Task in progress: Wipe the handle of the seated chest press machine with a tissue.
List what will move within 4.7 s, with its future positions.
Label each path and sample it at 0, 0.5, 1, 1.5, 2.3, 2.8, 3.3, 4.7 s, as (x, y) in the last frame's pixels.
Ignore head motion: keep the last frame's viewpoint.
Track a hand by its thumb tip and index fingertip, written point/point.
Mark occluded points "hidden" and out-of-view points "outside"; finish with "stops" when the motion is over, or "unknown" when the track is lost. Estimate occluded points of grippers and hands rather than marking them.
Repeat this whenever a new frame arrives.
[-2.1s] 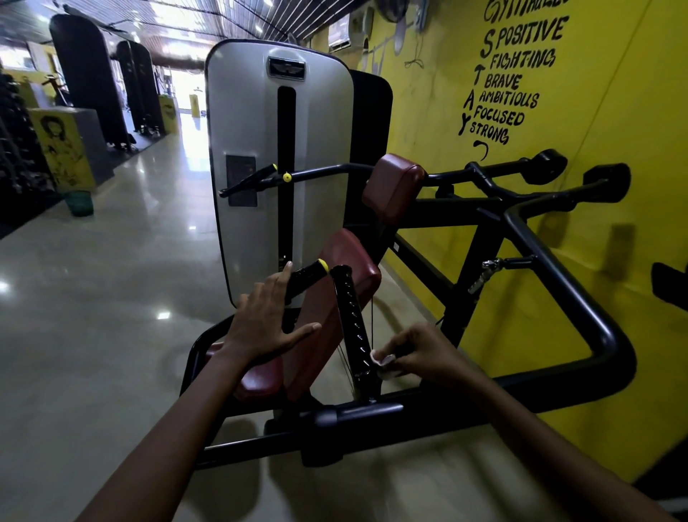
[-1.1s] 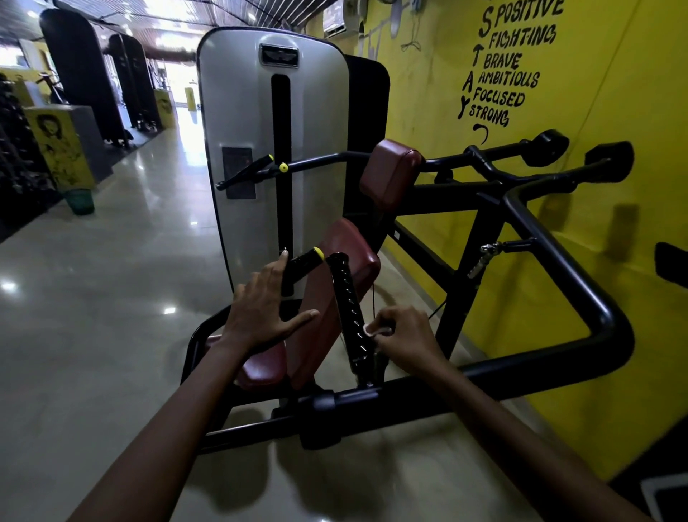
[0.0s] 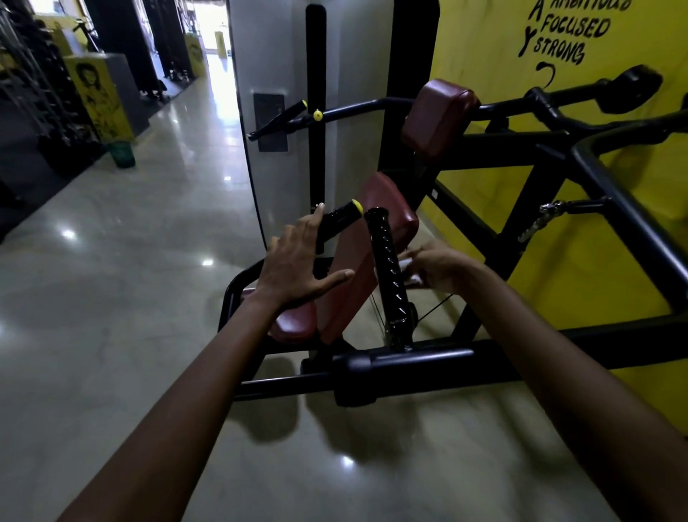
white tissue: (406, 269) (413, 263) (368, 217) (379, 308) hidden hidden (388, 233) (345, 204)
left hand: (353, 271)/(320, 205) (350, 273)/(320, 205) (351, 272)/(320, 204) (350, 273)/(319, 205) (350, 274)/(321, 204) (350, 275)/(320, 204) (336, 279)/(324, 204) (349, 219)/(395, 197)
right hand: (406, 278)/(391, 271) (409, 262)/(407, 261) (376, 236)/(365, 239) (397, 335)/(386, 335) (370, 269)/(353, 268) (379, 302)/(360, 313) (401, 230)/(381, 231) (348, 204)/(346, 196)

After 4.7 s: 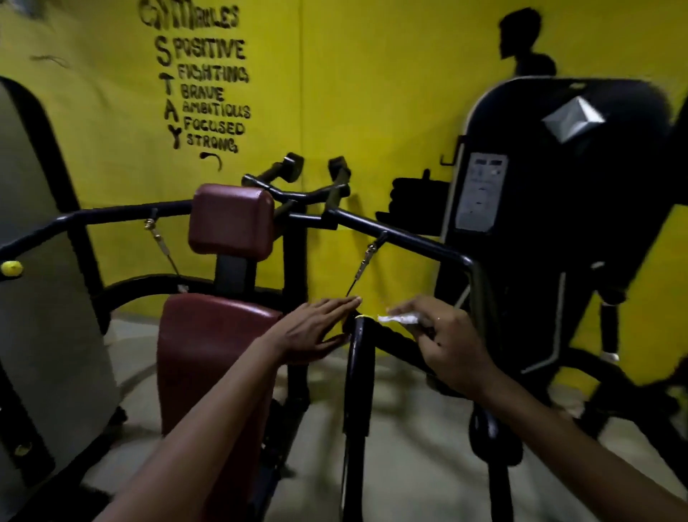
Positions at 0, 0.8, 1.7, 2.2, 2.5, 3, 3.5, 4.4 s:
white tissue: (399, 320) (351, 357) (359, 333) (349, 418) (393, 333) (374, 343) (373, 369) (381, 365)
left hand: (355, 339)/(361, 294) (350, 351)/(368, 307) (352, 351)/(368, 307) (350, 351)/(367, 305) (351, 351)/(367, 306) (351, 353)/(368, 306) stops
right hand: (405, 318)/(390, 314) (358, 370)/(344, 361) (373, 356)/(356, 332) (364, 442)/(341, 422) (402, 345)/(384, 315) (379, 347)/(375, 324) (385, 382)/(376, 350) (383, 365)/(377, 347)

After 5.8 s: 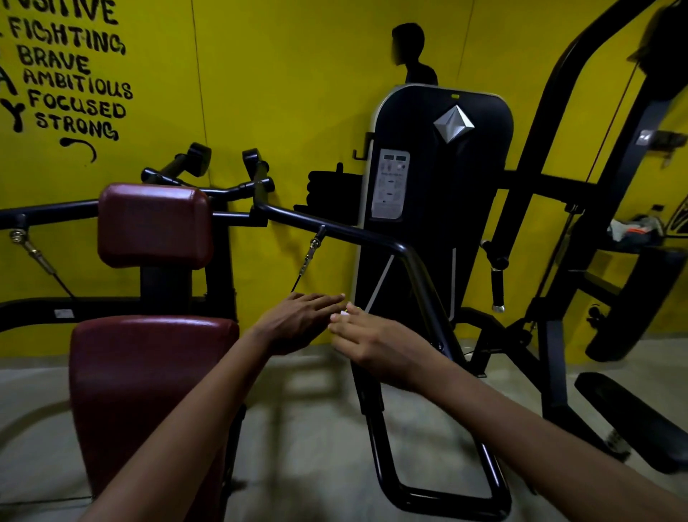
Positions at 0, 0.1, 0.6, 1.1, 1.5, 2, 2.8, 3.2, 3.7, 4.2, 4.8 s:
white tissue: (344, 314) (346, 313) (361, 322) (377, 332) (343, 322) outside outside outside outside outside outside
left hand: (332, 321)/(351, 296) (332, 320)/(351, 295) (338, 319)/(353, 294) (328, 332)/(337, 302) (242, 384)/(237, 344) outside unknown
right hand: (347, 343)/(340, 341) (352, 342)/(344, 339) (354, 393)/(353, 399) (390, 324)/(370, 327) (333, 324)/(331, 322) outside outside outside outside outside outside

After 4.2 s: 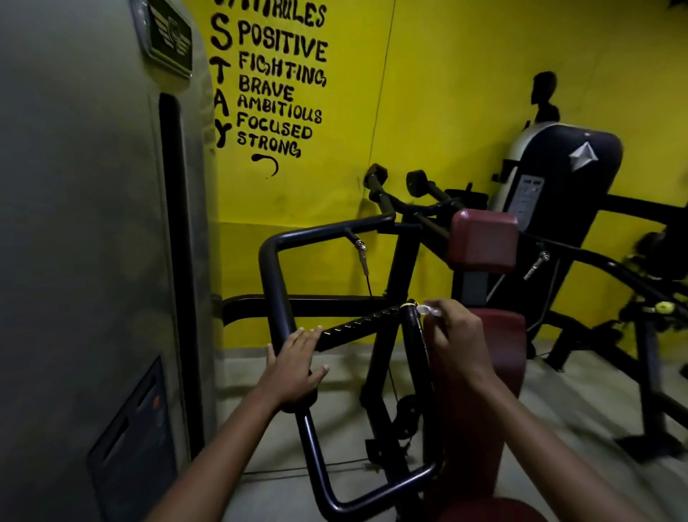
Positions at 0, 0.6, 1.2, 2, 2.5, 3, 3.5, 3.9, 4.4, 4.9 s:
white tissue: (429, 311) (406, 314) (407, 321) (436, 379) (404, 310) (416, 374) (397, 303) (404, 361) hidden hidden
right hand: (427, 318)/(424, 306) (424, 336)/(404, 307) (433, 355)/(408, 321) (451, 403)/(429, 368) (421, 344)/(403, 315) (433, 402)/(410, 384) (417, 323)/(401, 310) (414, 387)/(406, 385) (411, 331)/(398, 321) (414, 395)/(410, 396)

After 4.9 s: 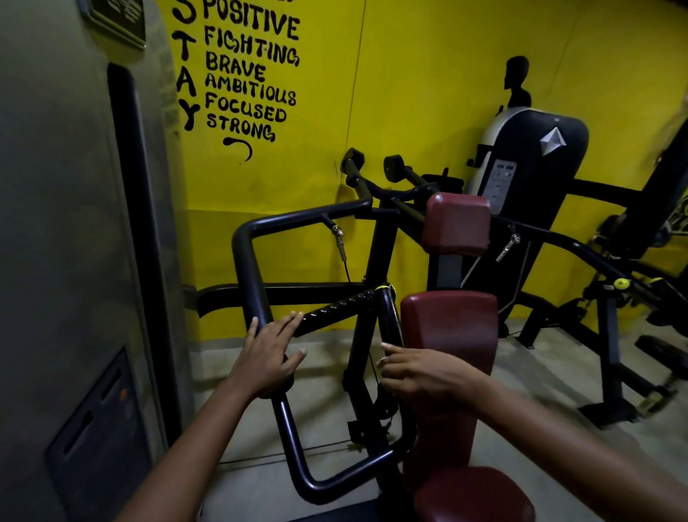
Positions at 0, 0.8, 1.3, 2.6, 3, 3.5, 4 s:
white tissue: hidden (395, 320) (403, 332) (420, 336) (401, 304) (396, 277) (311, 300)
right hand: (389, 374)/(385, 375) (400, 334)/(393, 332) (405, 338)/(399, 345) (428, 336)/(415, 316) (392, 311)/(384, 312) (404, 273)/(394, 269) (321, 305)/(305, 282)

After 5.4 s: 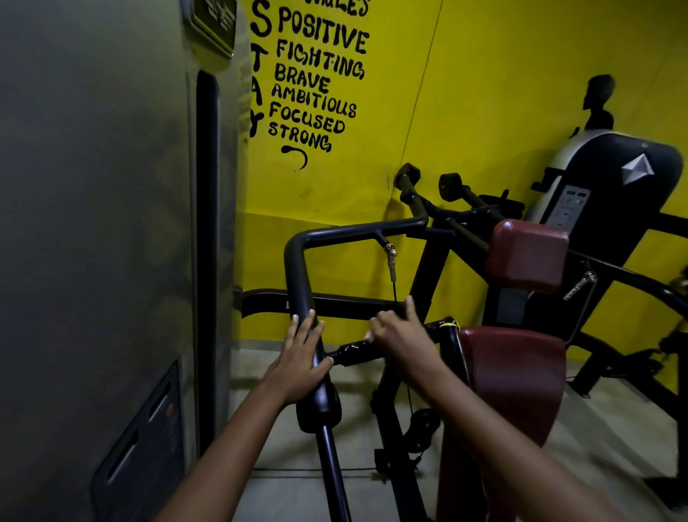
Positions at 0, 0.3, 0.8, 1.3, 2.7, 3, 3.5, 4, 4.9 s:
white tissue: (370, 335) (378, 342) hidden hidden (342, 352) (376, 354) (430, 356) (368, 354) (472, 298)
right hand: (377, 342)/(371, 329) (408, 378)/(403, 345) (388, 332)/(379, 325) (382, 329)/(383, 321) (347, 366)/(346, 367) (379, 384)/(373, 372) (421, 356)/(427, 352) (362, 375)/(375, 345) (481, 307)/(478, 297)

